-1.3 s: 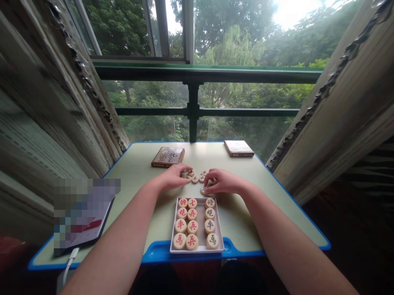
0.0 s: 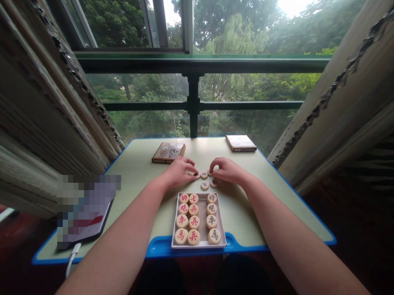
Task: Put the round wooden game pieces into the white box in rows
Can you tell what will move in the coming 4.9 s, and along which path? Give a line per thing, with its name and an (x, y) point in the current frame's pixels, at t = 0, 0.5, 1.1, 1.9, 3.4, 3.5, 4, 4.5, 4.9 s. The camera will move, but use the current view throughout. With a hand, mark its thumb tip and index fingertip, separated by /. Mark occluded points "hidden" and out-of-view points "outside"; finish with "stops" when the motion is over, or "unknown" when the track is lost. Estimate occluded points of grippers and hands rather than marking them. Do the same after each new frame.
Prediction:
round wooden piece with black character: hidden hidden (182, 172) (180, 169) hidden hidden (181, 172) (184, 167) (195, 169)
round wooden piece with black character: (189, 174) (188, 176) (188, 175) (189, 173) (199, 169) (198, 168) (205, 168) (204, 171) (203, 173)
left hand: (197, 178)/(198, 175) (191, 172)/(194, 167) (180, 171)/(186, 169) (191, 175)/(189, 172) (206, 179)/(197, 174) (206, 180)/(198, 175) (183, 178)/(180, 172) (186, 174)/(186, 167) (198, 178)/(194, 170)
right hand: (213, 173)/(210, 173) (206, 176)/(203, 172) (204, 174)/(200, 173) (206, 170)/(202, 171) (199, 166)/(200, 167) (199, 169)/(199, 167) (206, 167)/(204, 166) (203, 178)/(201, 177) (199, 173)/(198, 168)

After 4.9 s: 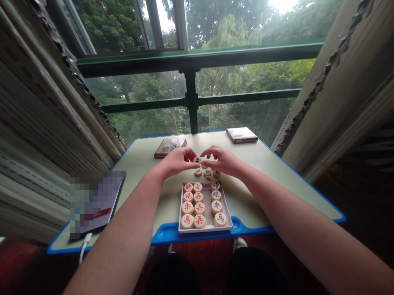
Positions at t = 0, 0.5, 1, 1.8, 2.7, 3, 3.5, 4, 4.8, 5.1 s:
round wooden piece with black cannon character: (216, 195) (216, 195) (216, 195) (216, 195) (231, 175) hidden hidden hidden (231, 175) (231, 175)
round wooden piece with black horse character: hidden hidden hidden hidden (216, 197) (216, 197) (215, 196) (219, 193) (227, 166) (226, 166)
round wooden piece with black character: (197, 160) (200, 159) (200, 157) (200, 161) (201, 161) (201, 161) (201, 161) (202, 162) (213, 195) (213, 196)
left hand: (201, 167)/(197, 160) (203, 164)/(201, 162) (201, 163)/(200, 155) (202, 166)/(200, 160) (202, 166)/(201, 160) (204, 166)/(202, 161) (203, 166)/(202, 161) (204, 167)/(204, 161) (213, 202)/(212, 191) (213, 202)/(210, 192)
right hand: (202, 162)/(200, 158) (201, 161)/(198, 160) (203, 162)/(200, 157) (222, 192)/(208, 187) (233, 178)/(227, 173) (227, 187)/(212, 185) (222, 197)/(208, 198) (219, 195)/(217, 190) (226, 171)/(227, 166) (226, 171)/(227, 165)

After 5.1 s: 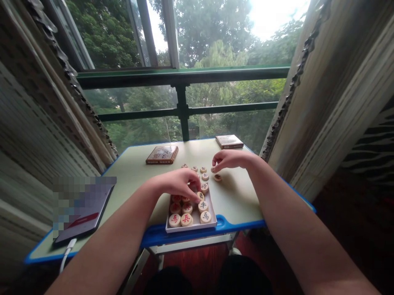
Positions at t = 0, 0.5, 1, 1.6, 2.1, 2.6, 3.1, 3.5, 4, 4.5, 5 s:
round wooden piece with black horse character: (214, 170) (214, 170) (213, 170) (211, 173) (212, 172) (212, 172) (212, 172) (212, 171) (209, 171) (199, 166) (194, 158)
left hand: (199, 202)/(198, 193) (199, 204)/(197, 195) (198, 202)/(200, 197) (201, 201)/(197, 197) (198, 198)/(198, 197) (201, 199)/(198, 197) (203, 206)/(198, 202) (200, 205)/(197, 202) (201, 196)/(198, 194) (201, 173)/(200, 165) (197, 165)/(191, 156)
right hand: (213, 173)/(214, 168) (213, 174)/(214, 168) (213, 175)/(213, 169) (213, 177)/(212, 171) (213, 177)/(212, 170) (213, 176)/(212, 170) (212, 177)/(212, 170) (211, 176)/(212, 169) (208, 175)/(209, 170) (198, 167)/(201, 167) (195, 160)/(197, 163)

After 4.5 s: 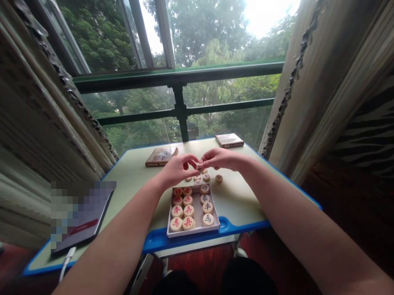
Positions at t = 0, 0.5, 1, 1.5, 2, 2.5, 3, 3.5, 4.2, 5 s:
round wooden piece with black horse character: (199, 166) (194, 159) (192, 159) (194, 158) (191, 152) (193, 157) (197, 187) (196, 194) stops
left hand: (202, 174)/(200, 165) (197, 166)/(191, 157) (198, 165)/(191, 155) (199, 165)/(196, 156) (194, 158)/(190, 150) (194, 165)/(192, 154) (182, 158)/(186, 154) (183, 159)/(187, 158) stops
right hand: (198, 168)/(201, 168) (195, 160)/(197, 163) (192, 160)/(195, 159) (193, 158)/(199, 161) (195, 157)/(194, 153) (195, 160)/(196, 155) (200, 188)/(199, 183) (199, 195)/(197, 190) stops

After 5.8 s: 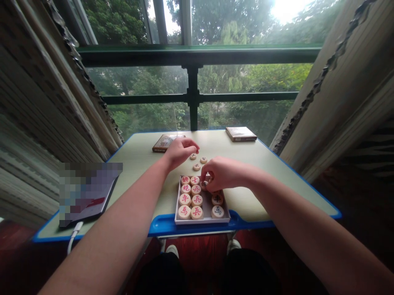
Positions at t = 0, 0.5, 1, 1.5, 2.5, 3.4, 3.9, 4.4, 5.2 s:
round wooden piece with black character: (203, 160) (203, 160) (203, 160) (203, 160) (203, 150) (202, 152) (202, 151) (202, 151) (204, 179)
left hand: (195, 149)/(200, 150) (194, 149)/(199, 150) (191, 157)/(197, 155) (196, 158)/(199, 157) (203, 150)/(203, 149) (201, 151)/(201, 150) (201, 147)/(202, 151) (201, 148)/(201, 154) (195, 140)/(198, 150)
right hand: (209, 186)/(202, 182) (218, 158)/(215, 159) (225, 168)/(223, 162) (212, 159)/(210, 157) (204, 154)/(203, 149) (206, 155)/(204, 151) (202, 155)/(204, 150) (202, 156)/(204, 151) (205, 180)/(206, 172)

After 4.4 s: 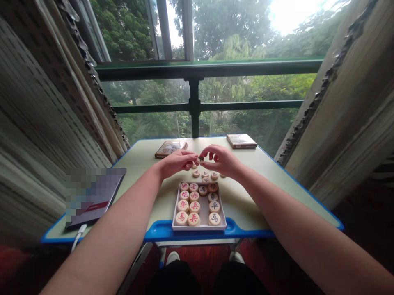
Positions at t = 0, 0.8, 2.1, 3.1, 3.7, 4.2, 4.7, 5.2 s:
round wooden piece with black character: (201, 159) (203, 187) stops
left hand: (200, 157)/(200, 162) (194, 149)/(198, 158) (198, 169)/(197, 165) stops
right hand: (201, 164)/(202, 159) (203, 187)/(205, 180) (222, 166)/(222, 163) (224, 178)/(222, 173) (221, 164)/(218, 161) (224, 173)/(220, 170) (227, 168)/(221, 165) (225, 176)/(220, 171)

